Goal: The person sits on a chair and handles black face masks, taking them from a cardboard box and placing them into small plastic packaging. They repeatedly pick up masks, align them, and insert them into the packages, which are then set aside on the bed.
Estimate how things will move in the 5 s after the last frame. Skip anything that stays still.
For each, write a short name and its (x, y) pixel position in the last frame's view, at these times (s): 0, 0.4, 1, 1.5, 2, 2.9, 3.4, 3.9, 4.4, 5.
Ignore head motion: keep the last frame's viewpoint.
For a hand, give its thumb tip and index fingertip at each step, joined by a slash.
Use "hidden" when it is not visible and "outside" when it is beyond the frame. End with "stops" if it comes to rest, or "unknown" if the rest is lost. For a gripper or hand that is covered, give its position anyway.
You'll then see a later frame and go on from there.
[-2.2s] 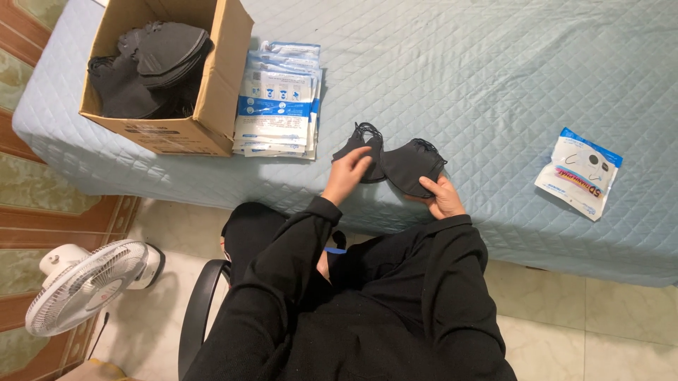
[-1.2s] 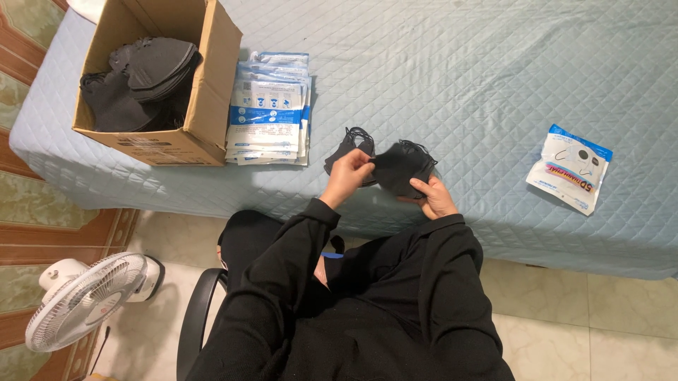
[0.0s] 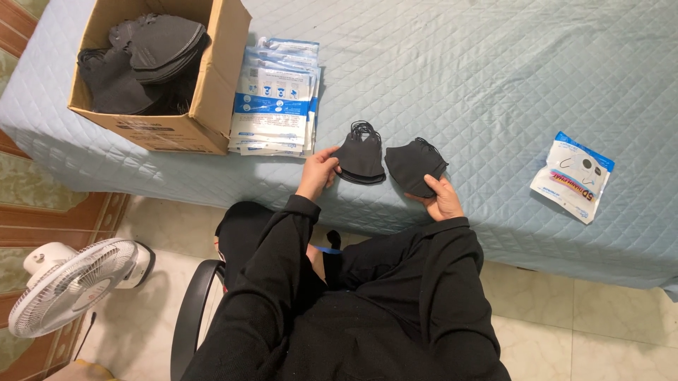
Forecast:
black face mask: hidden hidden hidden hidden (412, 169) (359, 145) (360, 150) stops
left hand: (337, 160)/(338, 148) (336, 161)/(338, 148) (336, 156)/(337, 145) (371, 160)/(369, 145) (385, 166)/(383, 159) (334, 153)/(334, 144) (334, 154)/(336, 142) (337, 159)/(340, 147) (338, 157)/(337, 145) (382, 171)/(377, 151)

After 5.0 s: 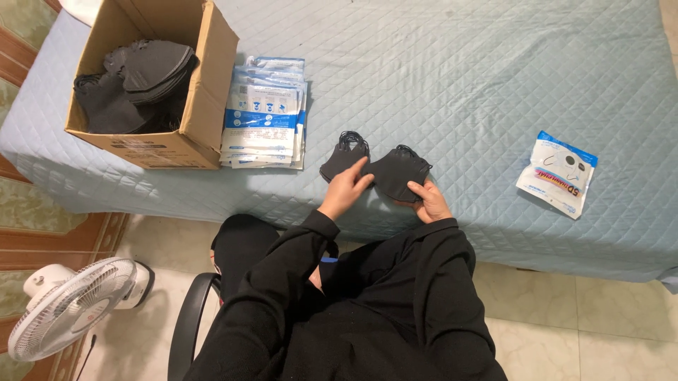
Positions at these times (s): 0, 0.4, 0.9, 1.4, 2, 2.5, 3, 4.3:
black face mask: hidden hidden (393, 173) (356, 137) (349, 162) stops
left hand: (371, 179)/(365, 159) (375, 180)/(372, 161) (370, 179)/(370, 173) (330, 148)/(330, 143) (327, 165)/(328, 157) (327, 168)/(329, 157) (330, 169)/(332, 159) (375, 177)/(371, 161)

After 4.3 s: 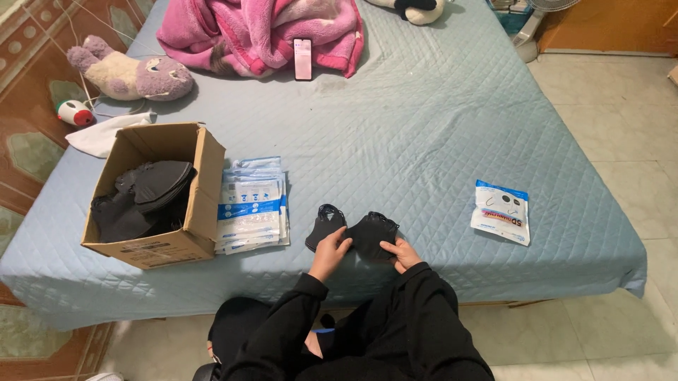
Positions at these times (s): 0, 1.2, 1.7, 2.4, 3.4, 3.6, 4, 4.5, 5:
left hand: (352, 241)/(347, 227) (307, 239)/(306, 234) (308, 240)/(308, 232) (309, 239)/(311, 233) (308, 238)/(310, 233) (308, 238)/(309, 233) (307, 238)/(309, 233) (306, 237)/(308, 231) (313, 234)/(314, 226)
right hand: (378, 242)/(378, 233) (384, 236)/(381, 229) (384, 236)/(381, 228) (386, 232)/(382, 228) (389, 231)/(382, 232) (390, 230)/(382, 232) (387, 232)/(379, 231) (385, 233)/(378, 230) (382, 235)/(377, 235)

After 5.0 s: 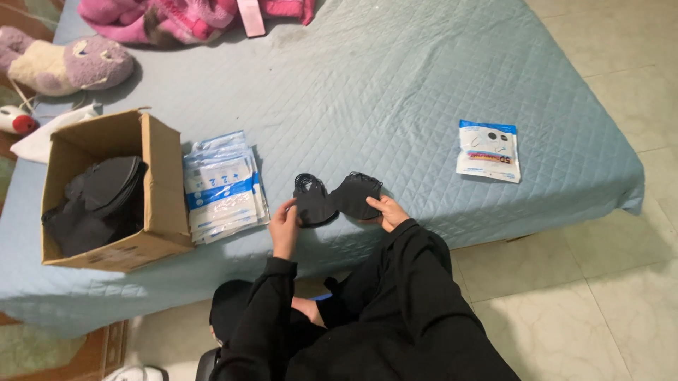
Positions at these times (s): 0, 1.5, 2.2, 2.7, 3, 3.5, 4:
left hand: (294, 207)/(295, 198) (289, 212)/(288, 204) (288, 211)/(288, 203) (283, 209)/(284, 201) (299, 207)/(299, 196) (332, 207)/(320, 190) (330, 206)/(328, 202)

